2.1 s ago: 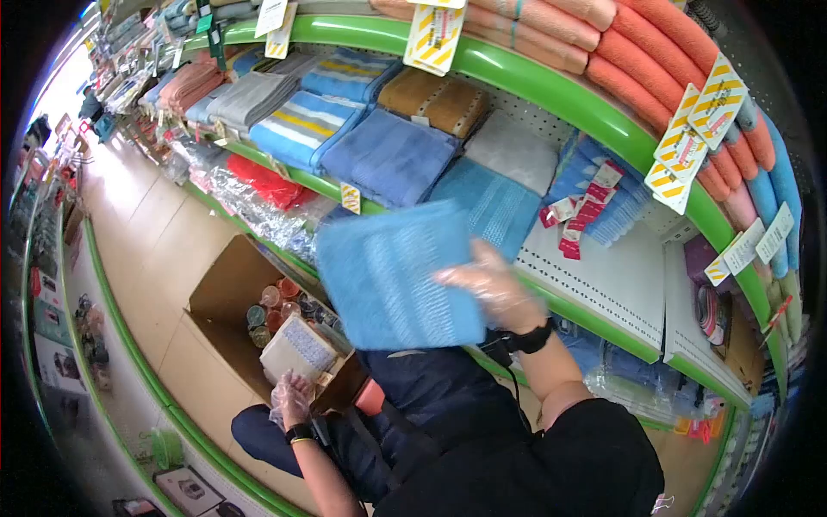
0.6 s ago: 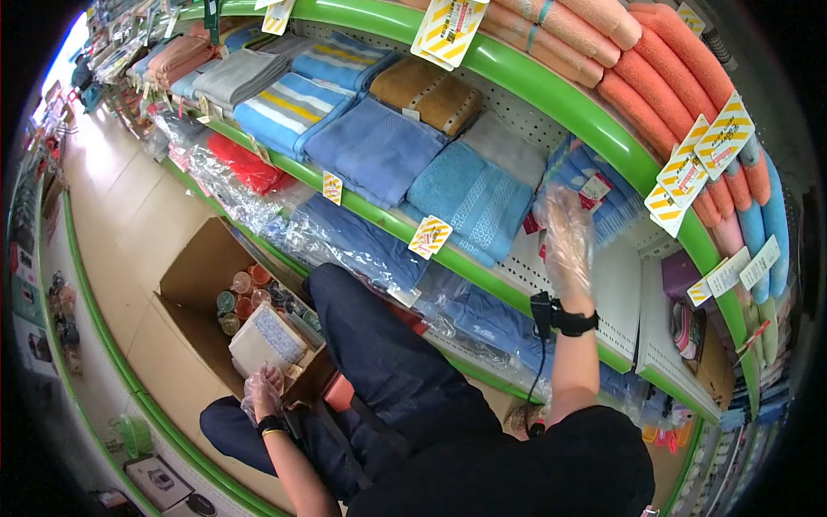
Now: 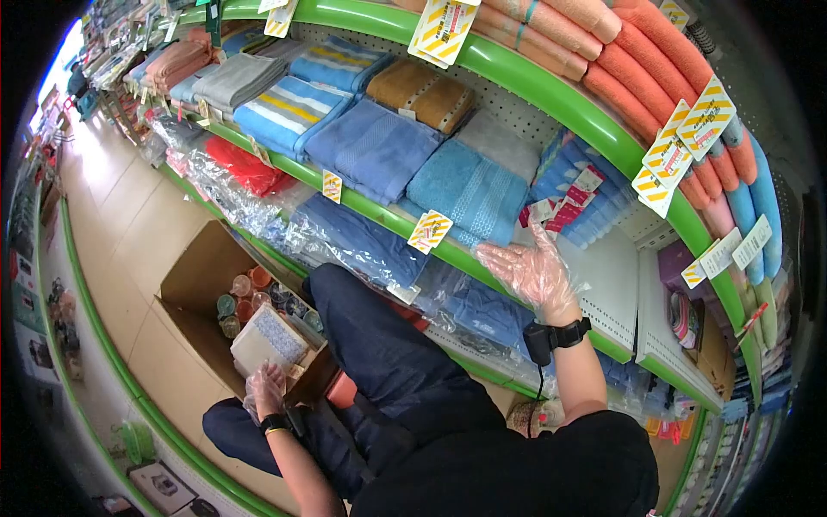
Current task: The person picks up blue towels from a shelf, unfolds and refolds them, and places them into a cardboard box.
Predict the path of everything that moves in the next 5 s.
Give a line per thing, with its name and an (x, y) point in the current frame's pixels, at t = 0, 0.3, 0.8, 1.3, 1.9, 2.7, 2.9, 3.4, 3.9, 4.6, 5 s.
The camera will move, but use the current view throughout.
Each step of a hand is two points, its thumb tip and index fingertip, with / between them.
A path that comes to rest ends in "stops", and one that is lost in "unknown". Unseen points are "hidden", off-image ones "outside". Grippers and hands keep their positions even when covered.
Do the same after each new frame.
light blue patterned towel: (468, 190) (468, 191) (474, 212) (284, 361) (261, 347) (265, 346) (265, 346) (266, 348) (245, 342) hidden hidden
light blue patterned towel with yellow tag: (457, 233) (457, 233) (457, 233) (457, 233) (457, 233) (457, 233) (457, 233) (473, 205) (306, 341) (260, 348) (261, 348)
left hand: (258, 362)/(267, 363) (261, 362)/(266, 362) (259, 359)/(265, 362) (248, 371)/(269, 363) (258, 368)/(251, 373) (255, 373)/(246, 365) (255, 372)/(246, 369) (253, 375)/(244, 373) (242, 364)/(258, 355) (243, 363)/(239, 357) (249, 366)/(244, 368)
right hand: (535, 218)/(487, 243) (525, 190)/(503, 188) (531, 226)/(517, 211) (298, 353)/(289, 335) (329, 325)/(322, 310) (531, 210)/(519, 207) (524, 205)/(517, 196) (501, 210)/(511, 193) (339, 333)/(324, 292) (308, 344)/(303, 333) (325, 330)/(317, 317)

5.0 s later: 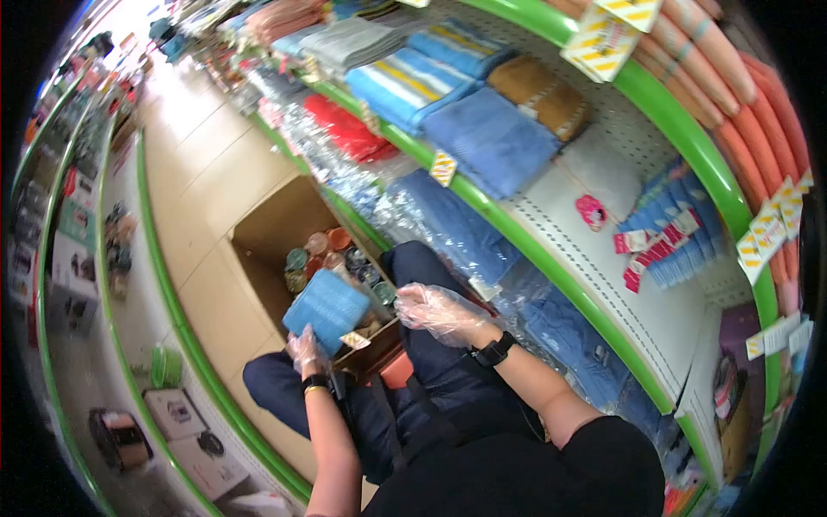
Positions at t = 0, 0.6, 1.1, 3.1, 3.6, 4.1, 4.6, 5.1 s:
periwinkle blue towel: (492, 140) (492, 140) (492, 140) (389, 350) (324, 323) (321, 316) stops
left hand: (309, 325)/(303, 325) (309, 326)/(298, 331) (310, 325)/(303, 329) (333, 366)/(344, 356) (310, 341)/(305, 327) (293, 340)/(302, 334) (311, 338)/(313, 333) (313, 340)/(305, 338)
right hand: (405, 311)/(398, 295) (532, 190)/(495, 191) (541, 159)/(516, 148) (417, 349)/(392, 340) (397, 323)/(387, 315) (539, 208)/(530, 189) (547, 164)/(524, 165) (507, 143)/(500, 136)

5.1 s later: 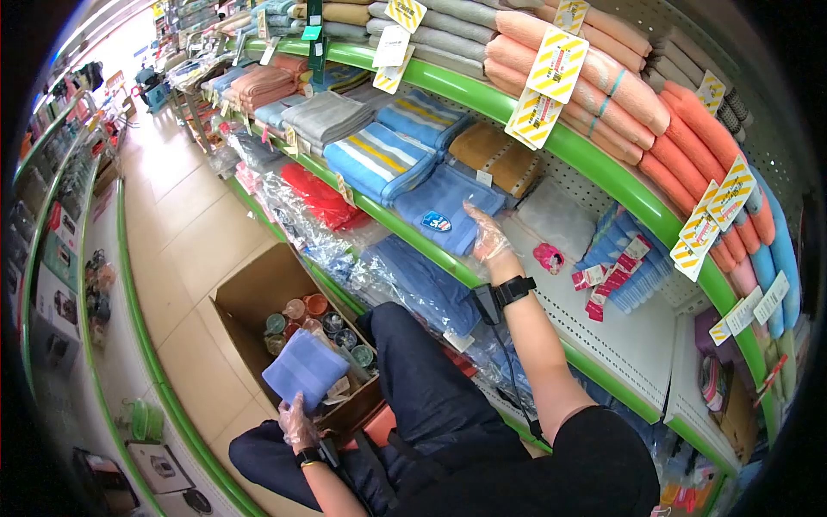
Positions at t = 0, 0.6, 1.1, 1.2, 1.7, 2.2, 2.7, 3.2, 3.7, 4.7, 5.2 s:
periwinkle blue towel: (305, 370) (282, 359) (282, 359) (282, 359) (282, 359) (282, 359) (282, 359) (282, 359) (307, 375) stops
blue towel with cartoon tag: (450, 207) (385, 348) (339, 402) (321, 388) (304, 375) (301, 380) (353, 378) (395, 300) (444, 219) (451, 205) (451, 207)
left hand: (299, 396)/(291, 395) (277, 388)/(300, 369) (324, 425)/(316, 409) (304, 412)/(298, 397) (291, 394)/(289, 392) (292, 390)/(278, 372) (324, 407)/(311, 374) (312, 391)/(304, 369) (288, 398)/(282, 392) (303, 398)/(276, 394) (301, 391)/(284, 396)
right hand: (466, 206)/(460, 200) (437, 338)/(422, 332) (372, 387)/(358, 373) (367, 375)/(355, 361) (384, 362)/(381, 356) (383, 347)/(376, 343) (392, 349)/(365, 352) (438, 304)/(426, 277) (468, 235)/(489, 216) (472, 230)/(504, 206) (479, 234)/(510, 214)

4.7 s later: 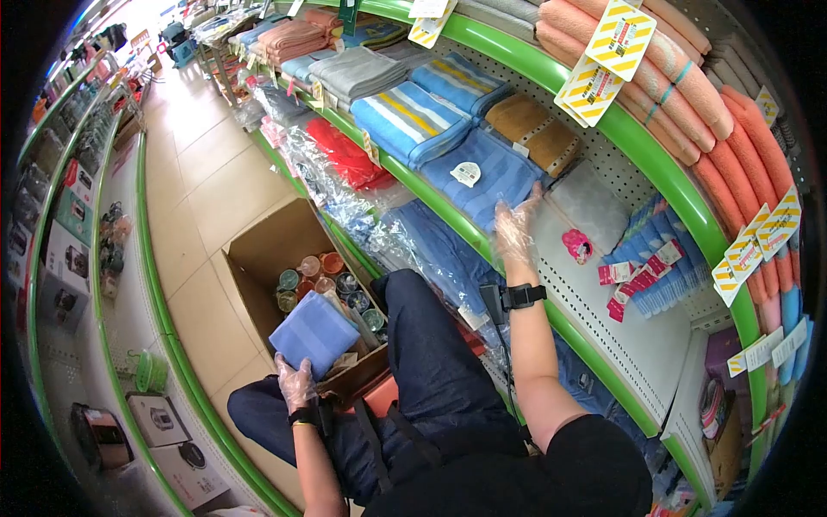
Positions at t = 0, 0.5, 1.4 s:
periwinkle blue towel: (314, 335) (313, 333) (342, 358)
left hand: (306, 362)/(280, 354) (306, 353)/(288, 357) (317, 376)/(318, 369)
right hand: (502, 205)/(539, 184) (509, 210)/(545, 194) (379, 333)/(362, 330)

